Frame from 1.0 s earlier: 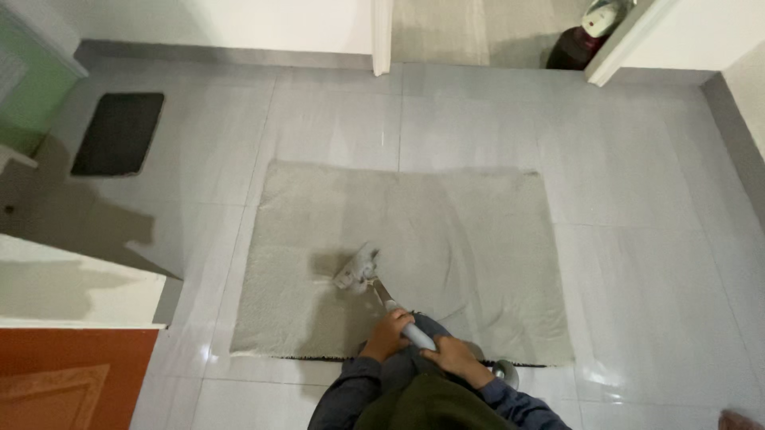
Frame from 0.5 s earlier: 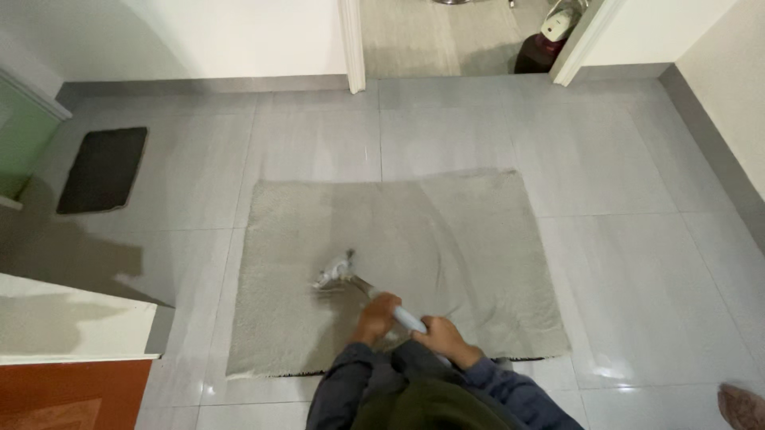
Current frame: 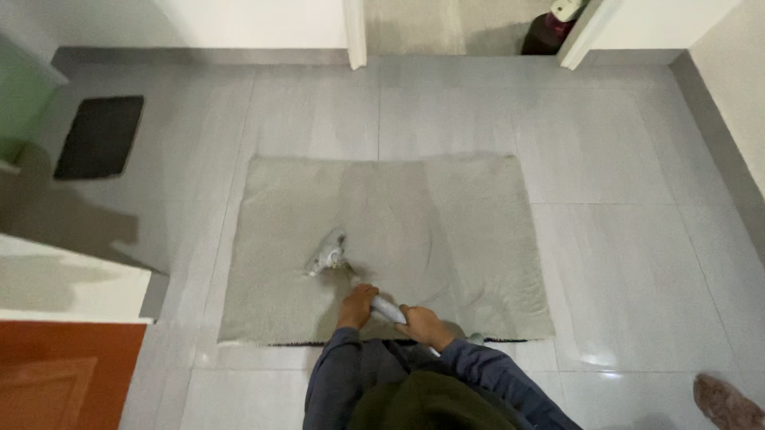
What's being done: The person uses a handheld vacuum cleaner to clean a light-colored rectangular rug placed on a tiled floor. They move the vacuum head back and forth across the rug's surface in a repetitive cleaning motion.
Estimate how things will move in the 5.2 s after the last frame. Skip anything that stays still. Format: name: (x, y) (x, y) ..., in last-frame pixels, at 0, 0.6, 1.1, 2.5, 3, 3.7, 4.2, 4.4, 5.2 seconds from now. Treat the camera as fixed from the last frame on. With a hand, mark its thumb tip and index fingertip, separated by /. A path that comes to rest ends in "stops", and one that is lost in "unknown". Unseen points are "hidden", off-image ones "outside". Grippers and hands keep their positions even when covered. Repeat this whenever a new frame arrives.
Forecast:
gray vacuum wand with floor head: (356, 281) (386, 316) (398, 323) (377, 323) (400, 342) (399, 323) (382, 264) (372, 244) (338, 188)
left hand: (373, 301)/(379, 287) (407, 338)/(411, 322) (424, 341)/(423, 328) (406, 344)/(403, 324) (431, 357)/(431, 341) (436, 339)/(438, 320) (418, 283)/(420, 268) (404, 264)/(405, 250) (356, 209)/(358, 196)
right hand: (397, 327)/(403, 315) (438, 360)/(437, 341) (451, 363)/(457, 349) (436, 352)/(444, 342) (462, 372)/(471, 359) (470, 359)/(484, 351) (444, 300)/(458, 296) (426, 279)/(441, 278) (368, 222)/(383, 224)

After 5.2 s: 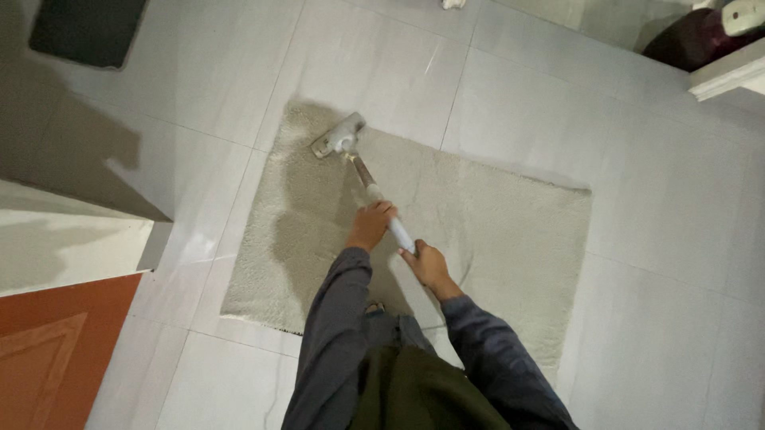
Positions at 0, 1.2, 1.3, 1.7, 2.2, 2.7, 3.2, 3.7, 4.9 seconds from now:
gray vacuum wand with floor head: (373, 191) (371, 253) (374, 253) (376, 210) (359, 155) (362, 211) (374, 282) (387, 321) (328, 262)
left hand: (387, 222)/(395, 208) (395, 299)/(398, 280) (398, 293)/(403, 277) (406, 248)/(412, 236) (370, 190)/(379, 178) (380, 249)/(386, 237) (400, 322)/(407, 308) (415, 360)/(420, 342) (344, 278)/(352, 269)
right hand: (400, 251)/(415, 253) (409, 318)/(416, 313) (413, 312)/(423, 313) (421, 276)/(431, 276) (381, 211)/(392, 215) (387, 273)/(394, 269) (411, 346)/(418, 340) (432, 382)/(439, 373) (379, 338)/(388, 313)

